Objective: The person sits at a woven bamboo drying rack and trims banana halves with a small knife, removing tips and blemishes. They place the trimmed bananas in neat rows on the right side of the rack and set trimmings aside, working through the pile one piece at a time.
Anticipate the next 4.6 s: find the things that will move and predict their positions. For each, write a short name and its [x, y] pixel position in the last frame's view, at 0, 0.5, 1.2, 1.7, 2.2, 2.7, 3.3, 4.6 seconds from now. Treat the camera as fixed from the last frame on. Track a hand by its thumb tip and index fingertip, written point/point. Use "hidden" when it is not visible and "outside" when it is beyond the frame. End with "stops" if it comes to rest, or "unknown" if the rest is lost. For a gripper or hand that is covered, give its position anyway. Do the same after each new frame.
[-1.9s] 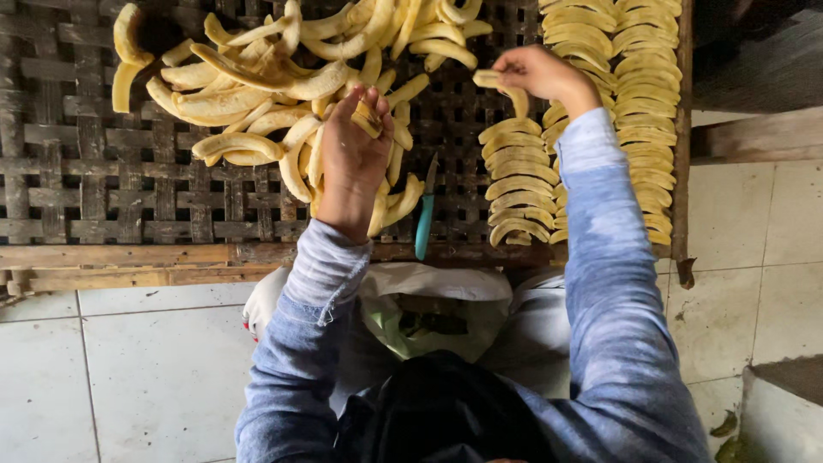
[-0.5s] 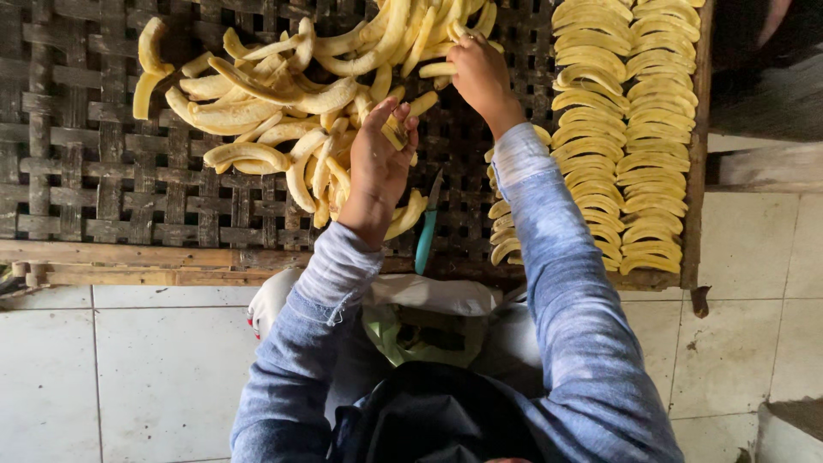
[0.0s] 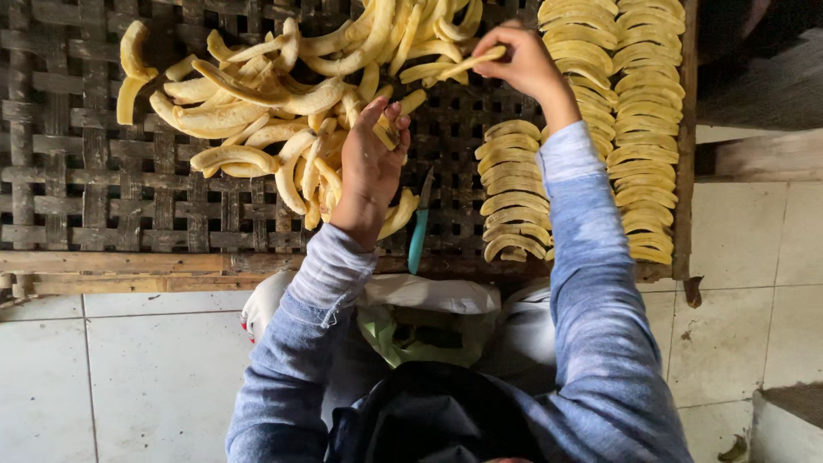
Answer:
peeled banana half: [473, 60] [515, 105] stops
peeled banana half: hidden [468, 26] [468, 26] [455, 29] [526, 26] [512, 96] hidden [502, 85]
peeled banana half: [431, 72] [431, 72] [431, 72] [431, 72] [431, 72] [431, 72] [436, 67] [496, 85]
right hand: [467, 70]/[468, 54] [521, 112]/[516, 96] [501, 93]/[496, 84] [470, 26]/[454, 2] [511, 25]/[508, 1] [493, 90]/[490, 82] [435, 42]/[442, 29] [476, 29]/[478, 19]

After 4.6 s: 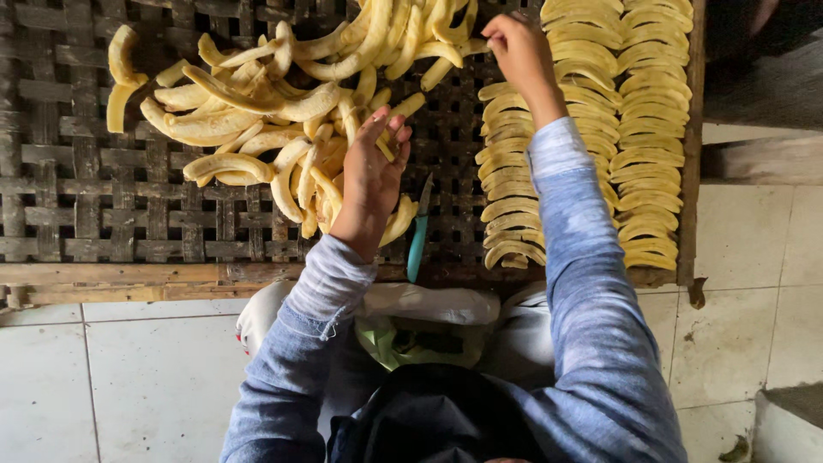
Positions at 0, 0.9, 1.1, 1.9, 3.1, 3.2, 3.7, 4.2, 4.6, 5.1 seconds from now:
small banana trimmings: [386, 145] [370, 138] [369, 137] [376, 139] [354, 137] stops
peeled banana half: hidden [446, 35] [476, 12] [496, 78] stops
peeled banana half: hidden hidden hidden hidden [440, 30] [473, 51] [501, 58] stops
peeled banana half: hidden hidden hidden hidden hidden hidden hidden hidden [389, 60] [499, 19]
left hand: [379, 119]/[384, 109] [357, 109]/[366, 100] [358, 107]/[367, 97] [363, 110]/[374, 103] [339, 110]/[345, 104] stops
right hand: [475, 34]/[477, 25] outside outside [470, 72]/[463, 69] [441, 33]/[437, 23] [468, 43]/[467, 37] [481, 27]/[477, 20] [396, 51]/[387, 32] [397, 62]/[369, 39] outside

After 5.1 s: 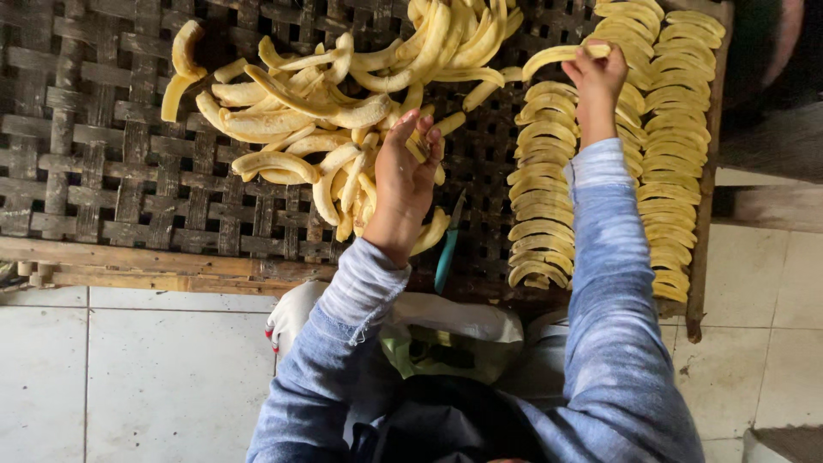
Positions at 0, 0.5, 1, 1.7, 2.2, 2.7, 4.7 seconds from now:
small banana trimmings: [417, 148] [417, 147] [415, 146] [423, 149] [420, 148] [416, 148] [420, 165]
peeled banana half: [561, 53] [549, 61] [557, 64] [557, 64] [547, 74] [554, 65] [554, 65]
peeled banana half: [512, 75] [512, 75] [506, 80] [504, 169] stops
left hand: [408, 117]/[413, 113] [408, 118]/[414, 115] [409, 117]/[413, 112] [415, 122]/[419, 118] [414, 119]/[418, 114] [407, 119]/[413, 113] [409, 136]/[419, 129]
right hand: [576, 31]/[589, 23] [562, 49]/[572, 31] [501, 98]/[502, 84] [532, 141]/[515, 124] [539, 57]/[535, 49] [487, 122]/[486, 95] outside

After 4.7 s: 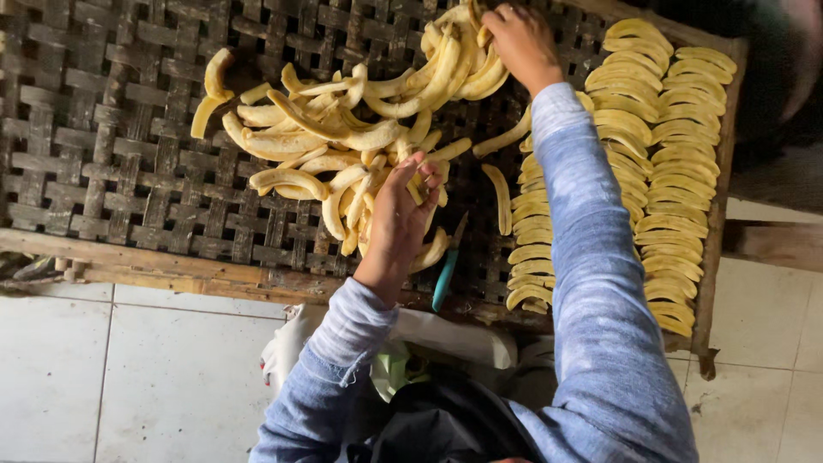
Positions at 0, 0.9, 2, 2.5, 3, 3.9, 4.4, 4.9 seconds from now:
small banana trimmings: [417, 190] [480, 220] [475, 207] [459, 201] [457, 198] [464, 201] [461, 200] [454, 197]
peeled banana half: hidden [432, 87] [548, 77] stops
peeled banana half: hidden hidden hidden [452, 78] [425, 62] [552, 52] stops
left hand: [408, 164]/[418, 157] [475, 199]/[483, 195] [472, 183]/[476, 184] [456, 177]/[460, 176] [454, 176]/[457, 172] [461, 179]/[465, 178] [457, 177]/[461, 176] [452, 172]/[455, 171]
right hand: [488, 21]/[475, 10] [431, 95]/[421, 85] [535, 60]/[531, 39] [437, 73]/[449, 60] [413, 70]/[431, 61] [542, 32]/[536, 28] [499, 46]/[495, 35] [447, 75]/[432, 62]

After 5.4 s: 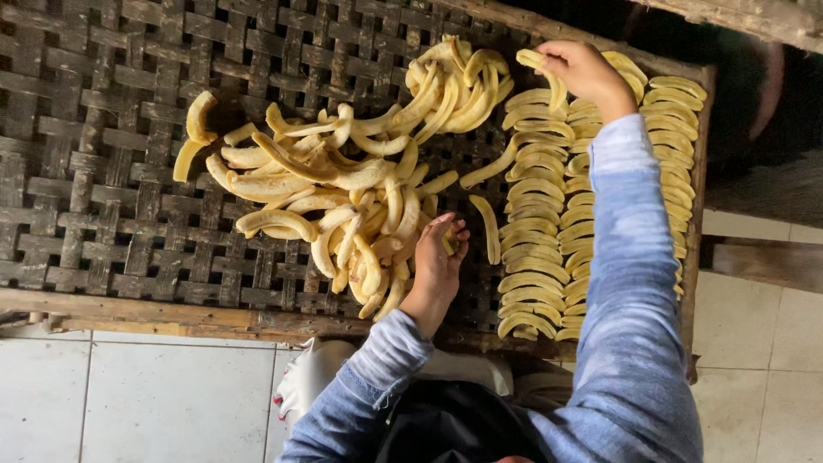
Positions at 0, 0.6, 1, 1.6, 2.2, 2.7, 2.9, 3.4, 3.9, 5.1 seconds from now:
peeled banana half: [490, 226] [490, 226] [490, 226] [490, 226] [490, 226] [490, 226] [490, 226] [494, 209] [548, 43] [551, 59]
peeled banana half: [491, 168] [491, 168] [485, 173] [509, 122] [560, 53] [551, 72] stops
peeled banana half: [548, 71] [533, 84] [547, 82] [547, 82] [547, 82] [547, 82] [547, 82] [547, 82] [547, 82] hidden
right hand: [529, 58]/[523, 52] [516, 73]/[512, 64] [483, 178]/[477, 165] [517, 118]/[518, 99] [542, 34]/[538, 18] [555, 37]/[554, 15] [493, 148]/[504, 145] [490, 205]/[495, 199] [550, 23]/[545, 19] [483, 66]/[471, 45]

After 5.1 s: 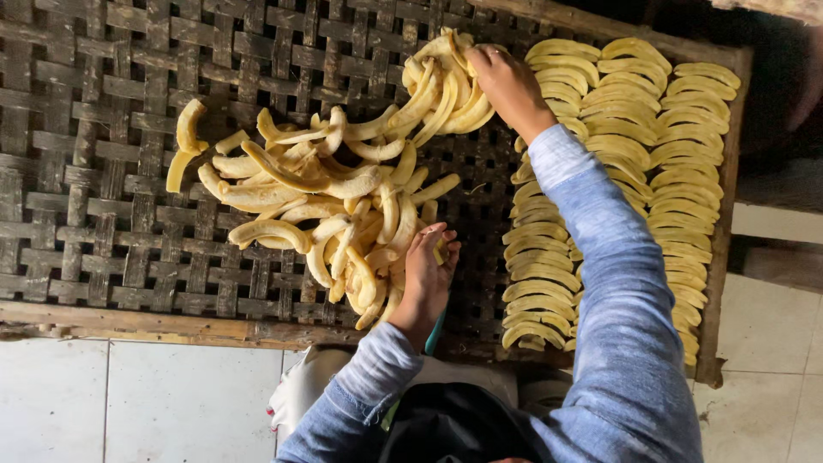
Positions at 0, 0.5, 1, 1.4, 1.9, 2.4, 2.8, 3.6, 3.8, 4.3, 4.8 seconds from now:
small knife with teal handle: [436, 324] [436, 324] [436, 324] [436, 324] [435, 343] [541, 329] [574, 315] [600, 372] [589, 380] [580, 374] [597, 356]
small banana trimmings: [438, 253] [438, 252] [436, 226] [393, 224] [382, 263] [261, 286] hidden hidden hidden hidden hidden
peeled banana half: [465, 54] [514, 45] [567, 34] [567, 34] [567, 34] [567, 34] hidden hidden hidden hidden hidden
left hand: [437, 230]/[440, 229] [437, 232]/[440, 231] [416, 215]/[437, 199] [370, 215]/[379, 193] [369, 249]/[371, 227] [248, 279]/[236, 253] [336, 234]/[340, 214] [348, 276]/[341, 271] [379, 270]/[368, 260] [296, 252]/[300, 244] [339, 247]/[333, 220]

